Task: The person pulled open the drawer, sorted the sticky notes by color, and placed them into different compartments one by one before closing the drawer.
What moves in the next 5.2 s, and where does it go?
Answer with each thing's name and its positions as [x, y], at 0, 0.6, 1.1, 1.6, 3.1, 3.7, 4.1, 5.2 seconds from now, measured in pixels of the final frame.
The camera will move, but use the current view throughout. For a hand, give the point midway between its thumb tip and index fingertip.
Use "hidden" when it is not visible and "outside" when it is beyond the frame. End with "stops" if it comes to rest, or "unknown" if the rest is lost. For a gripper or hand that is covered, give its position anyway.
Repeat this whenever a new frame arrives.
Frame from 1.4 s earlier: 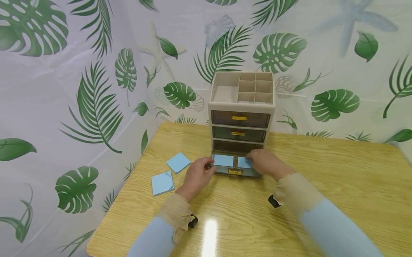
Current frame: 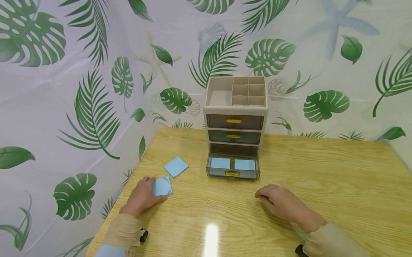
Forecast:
blue sticky note pad: [162, 186] [171, 191] [191, 196] [208, 199] [237, 203] [237, 191] [239, 180] [241, 185]
left hand: [171, 183] [181, 187] [199, 191] [215, 193] [242, 195] [239, 182] [238, 178] [238, 188]
right hand: [259, 191] [258, 193] [258, 193] [258, 194] [244, 186] [249, 180] [252, 174] [252, 172]

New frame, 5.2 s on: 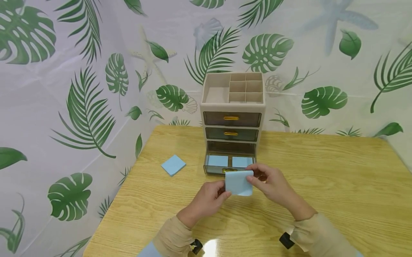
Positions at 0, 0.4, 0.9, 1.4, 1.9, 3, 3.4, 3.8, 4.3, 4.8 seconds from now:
blue sticky note pad: [239, 183] [241, 186] [246, 176] [248, 162] [245, 154] [242, 159] stops
left hand: [236, 186] [236, 188] [230, 183] [216, 167] stops
right hand: [249, 170] [249, 172] [256, 164] [258, 151] [253, 144] [248, 150] [248, 151] [248, 152] [250, 154] [248, 155]

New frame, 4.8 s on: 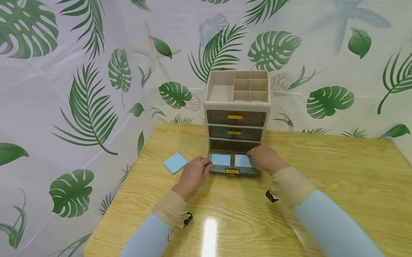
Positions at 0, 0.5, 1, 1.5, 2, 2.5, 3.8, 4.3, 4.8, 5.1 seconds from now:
blue sticky note pad: [175, 163] [175, 163] [175, 163] [177, 163] [177, 162] [179, 165] [224, 199] [239, 204] [242, 206] [243, 202]
left hand: [218, 163] [217, 160] [194, 159] [180, 161] [182, 164] [184, 165] [225, 192] [237, 197] [240, 199] [242, 191]
right hand: [251, 155] [252, 149] [267, 159] [272, 178] [272, 183] [272, 185] [262, 189] [255, 190] [254, 193] [255, 189]

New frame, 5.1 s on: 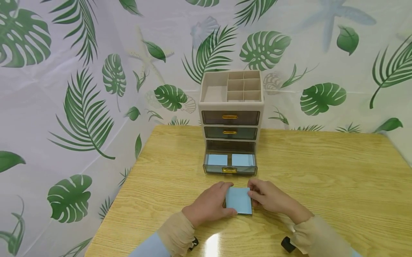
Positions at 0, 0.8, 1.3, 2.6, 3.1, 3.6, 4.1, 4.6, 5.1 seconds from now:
blue sticky note pad: [239, 200] [242, 183] [242, 187] [242, 184] [241, 184] [240, 168] [230, 152] [221, 154] [218, 157]
left hand: [239, 190] [235, 183] [237, 182] [234, 190] [233, 190] [227, 184] [214, 165] stops
right hand: [251, 187] [251, 174] [248, 177] [248, 173] [247, 171] [247, 157] [238, 142] [229, 144] [226, 148]

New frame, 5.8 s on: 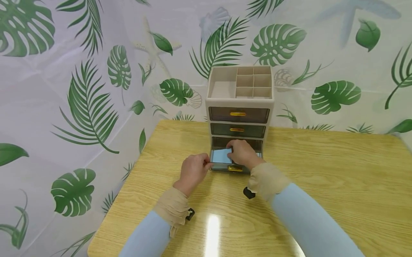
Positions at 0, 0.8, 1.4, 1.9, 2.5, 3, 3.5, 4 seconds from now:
blue sticky note pad: [248, 159] [248, 159] [248, 159] [248, 159] [249, 158] [249, 151] [249, 145] hidden
blue sticky note pad: [222, 156] [223, 157] [223, 157] [223, 157] [223, 156] [224, 149] [225, 143] hidden
translucent blue-gray drawer with gold handle: [236, 164] [236, 164] [236, 164] [236, 164] [237, 162] [238, 156] [238, 149] [238, 145]
left hand: [217, 162] [216, 161] [213, 162] [218, 161] [218, 158] [219, 153] [219, 145] [220, 141]
right hand: [231, 149] [238, 146] [277, 163] [268, 166] [264, 166] [265, 159] [263, 152] [264, 147]

